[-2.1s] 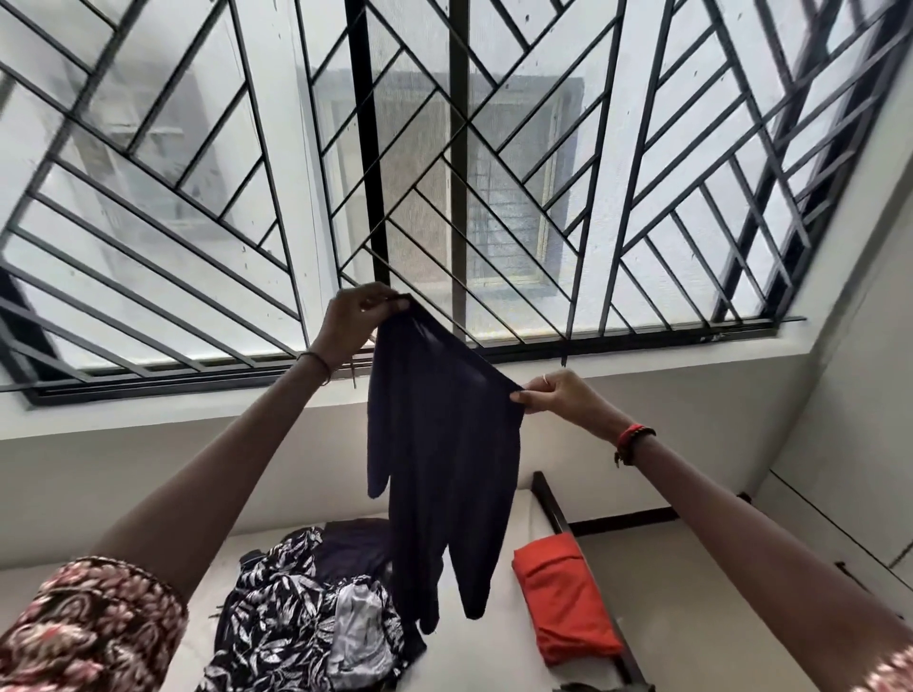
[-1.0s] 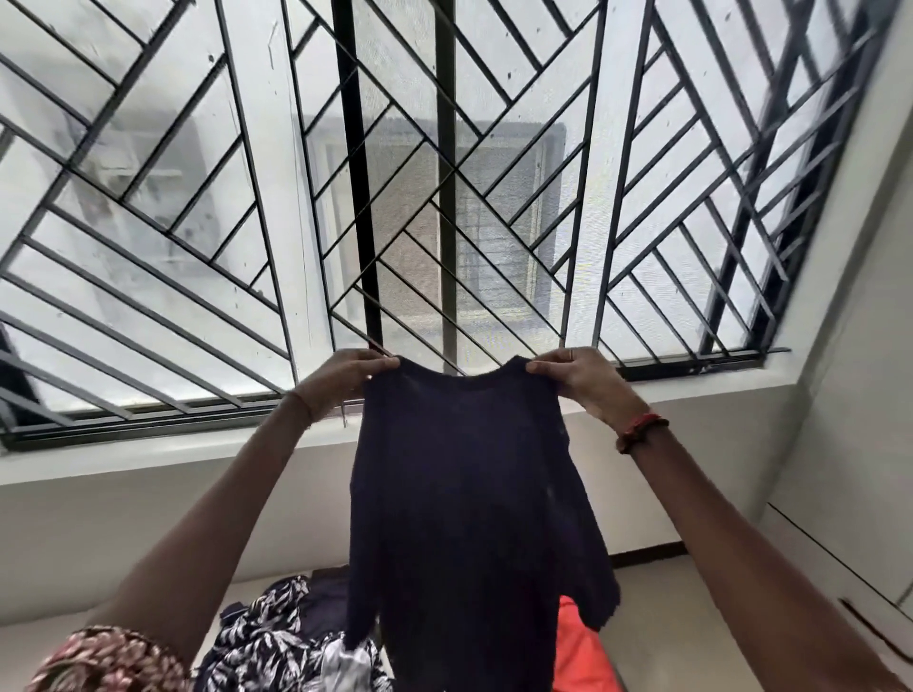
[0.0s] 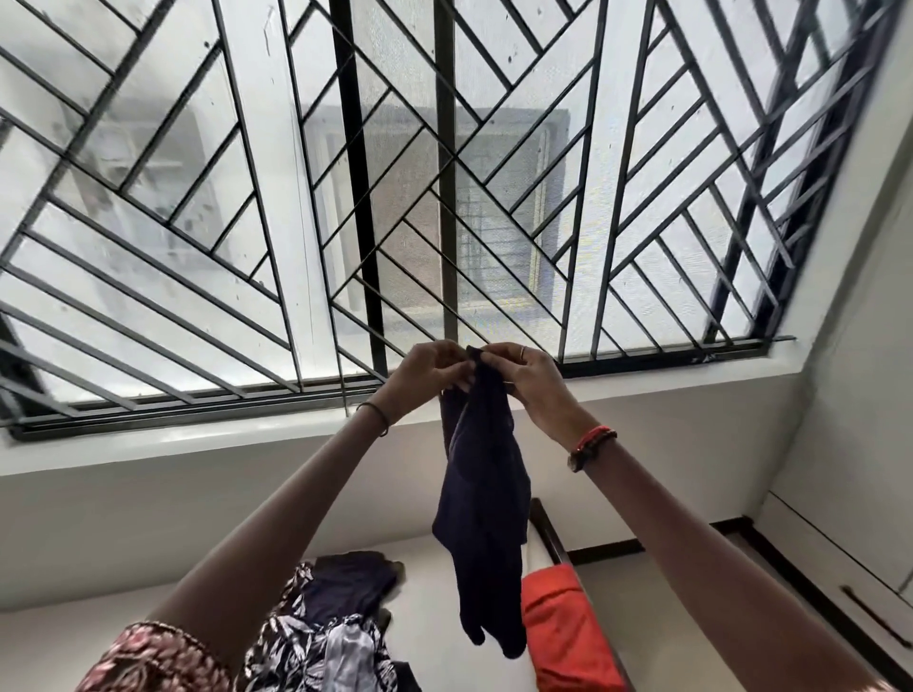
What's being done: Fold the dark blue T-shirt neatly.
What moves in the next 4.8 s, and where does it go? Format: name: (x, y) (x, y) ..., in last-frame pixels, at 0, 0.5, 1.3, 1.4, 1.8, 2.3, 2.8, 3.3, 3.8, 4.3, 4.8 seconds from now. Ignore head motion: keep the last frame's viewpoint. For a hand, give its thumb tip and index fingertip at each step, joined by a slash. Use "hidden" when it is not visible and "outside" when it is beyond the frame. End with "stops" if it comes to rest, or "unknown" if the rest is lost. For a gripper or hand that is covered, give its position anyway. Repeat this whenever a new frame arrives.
dark blue T-shirt: (484, 502) (489, 507) (450, 419) (453, 416) (463, 442) (446, 423) (438, 408) (426, 431) (457, 447) (476, 491) (470, 518)
left hand: (470, 368)/(470, 368) (492, 335)/(484, 351) (486, 274)/(474, 279) (478, 264)/(472, 271) (458, 246)/(454, 249) (451, 246)/(444, 260) (445, 232)/(429, 254) (380, 241)/(387, 243) (343, 328)/(352, 343) (425, 389)/(427, 386) (413, 430)/(415, 435)
right hand: (482, 359)/(478, 355) (509, 346)/(505, 338) (520, 432)/(506, 400) (524, 419)/(515, 403) (522, 446)/(514, 442) (541, 473)/(524, 464) (461, 476)/(479, 450) (501, 445)/(527, 456) (576, 398)/(571, 390) (594, 417)/(598, 412) (599, 453)/(604, 446)

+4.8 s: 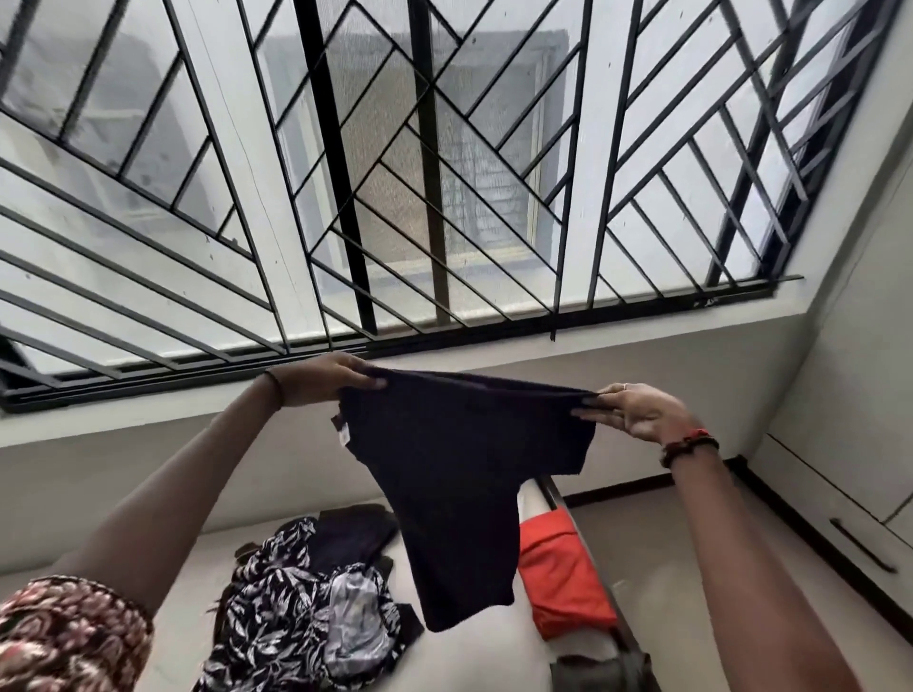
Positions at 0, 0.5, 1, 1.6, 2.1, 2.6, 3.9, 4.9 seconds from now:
dark blue T-shirt: (454, 478) (449, 434) (464, 412) (450, 654) outside (441, 680) (434, 661) outside
left hand: (389, 392)/(394, 396) (372, 333)/(384, 331) (377, 414)/(389, 409) outside outside outside outside outside
right hand: (590, 406)/(595, 399) (543, 361)/(545, 350) (548, 416)/(559, 408) outside outside outside outside outside

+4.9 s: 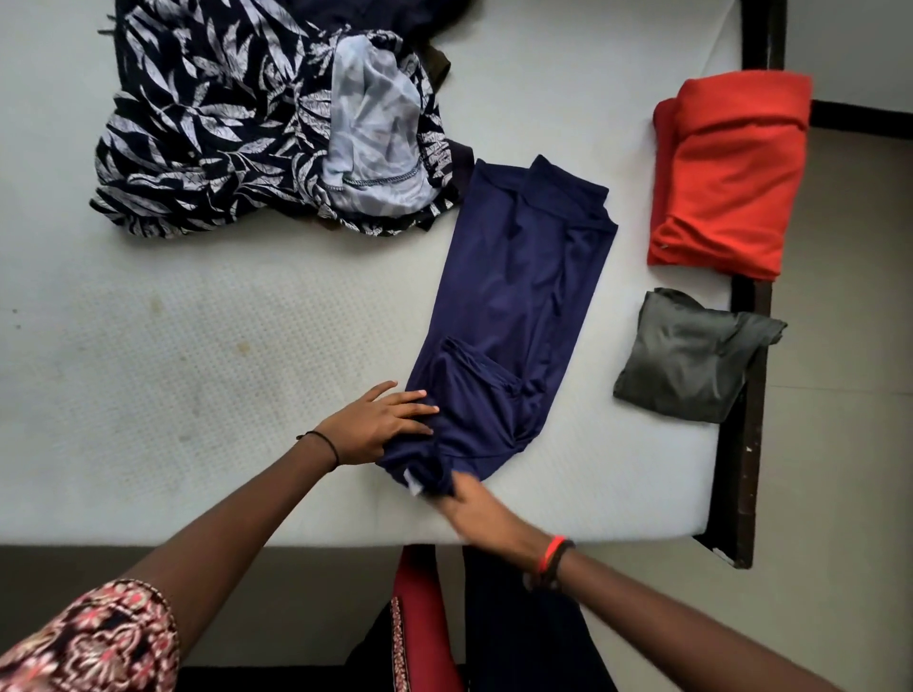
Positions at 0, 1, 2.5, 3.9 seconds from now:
dark blue T-shirt: (511, 321) (514, 300) (505, 353) (508, 356)
left hand: (385, 442)/(429, 432) (406, 452)/(423, 401) (461, 367)/(453, 369) (452, 440)/(469, 394)
right hand: (415, 494)/(407, 486) (435, 447)/(456, 386) (519, 394)/(510, 379) (535, 469)/(516, 412)

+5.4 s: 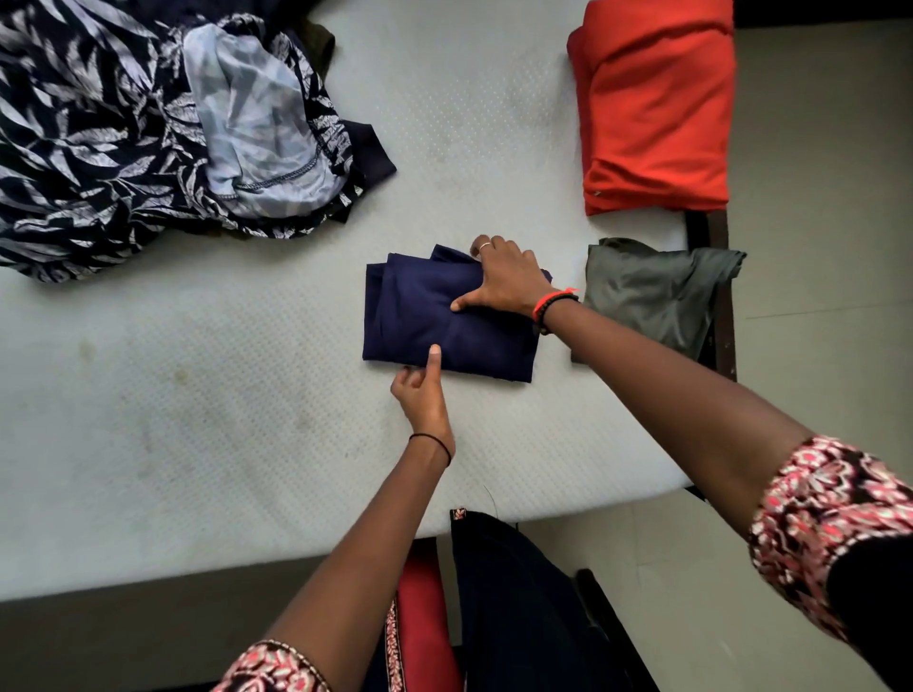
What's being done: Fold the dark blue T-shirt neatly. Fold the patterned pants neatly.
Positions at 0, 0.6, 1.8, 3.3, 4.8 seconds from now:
dark blue T-shirt: (448, 317) (481, 319) (656, 298) (639, 303) (639, 303)
black and white leaf-patterned pants: (157, 140) (157, 140) (157, 140) (157, 140) outside
left hand: (438, 350)/(424, 368) (458, 321)/(465, 315) (628, 302)/(580, 301) (273, 139)/(270, 132) unknown
right hand: (450, 306)/(477, 255) (474, 309)/(493, 304) (699, 270)/(707, 244) (442, 186)/(448, 182) unknown

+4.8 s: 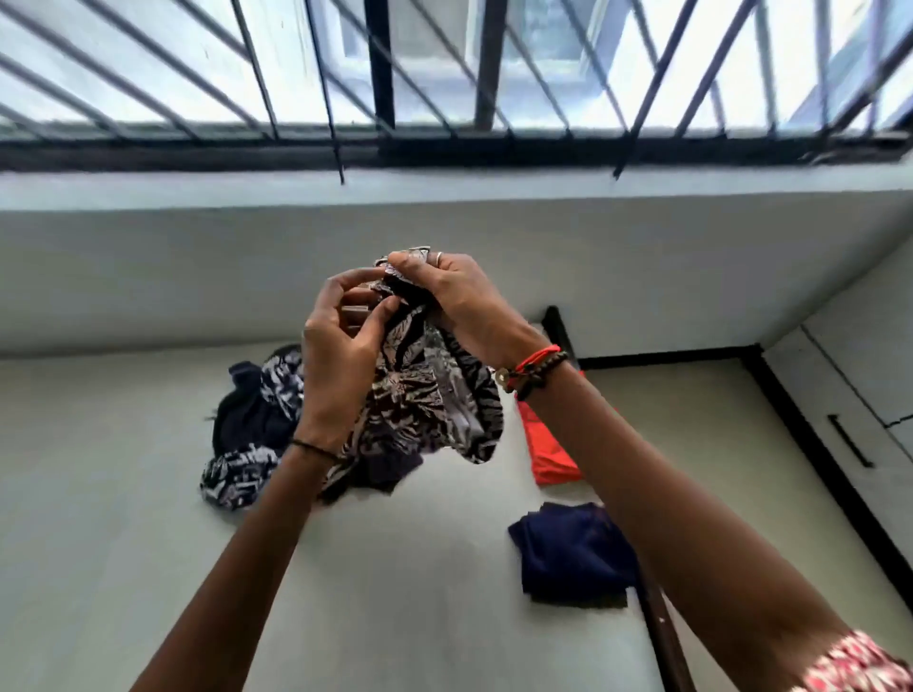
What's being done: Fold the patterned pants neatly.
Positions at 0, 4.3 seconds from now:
black and white leaf-patterned pants: (407, 382) (513, 162)
left hand: (397, 303)/(383, 274) outside
right hand: (393, 261)/(383, 282) outside

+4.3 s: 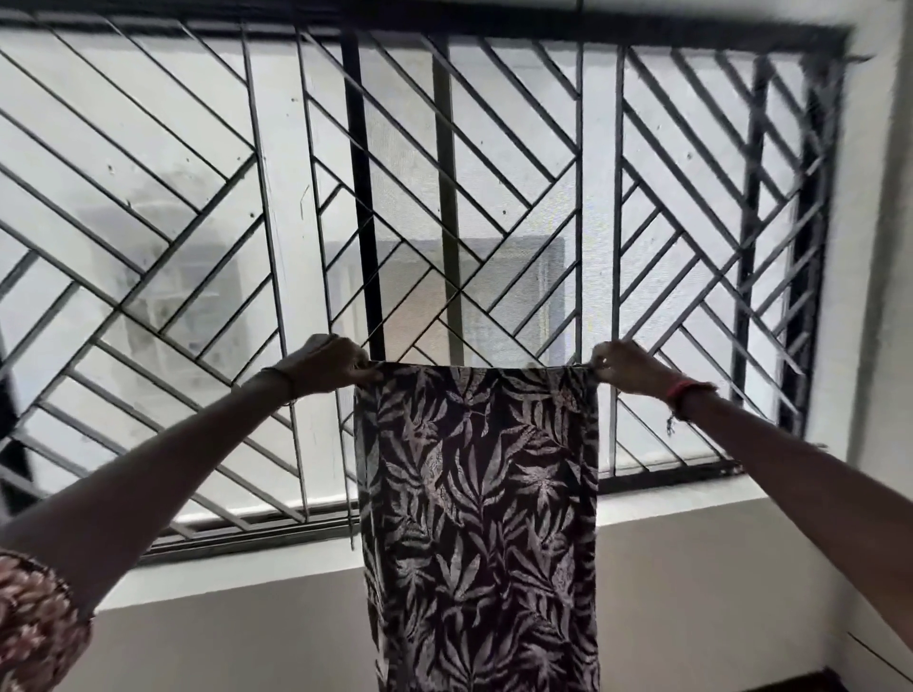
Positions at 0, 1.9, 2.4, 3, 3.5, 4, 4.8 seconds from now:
black and white leaf-patterned pants: (482, 528) (472, 565) (482, 559) (483, 559) (476, 563) (462, 595) hidden
left hand: (383, 373)/(364, 377) (417, 379)/(413, 375) (472, 354)/(469, 360) (469, 384)/(465, 373) (460, 375)/(461, 367) (466, 362)/(472, 360) unknown
right hand: (598, 379)/(596, 376) (509, 391)/(503, 381) (480, 364)/(487, 356) (478, 370)/(482, 362) (475, 367)/(475, 356) (482, 368)/(490, 352) unknown

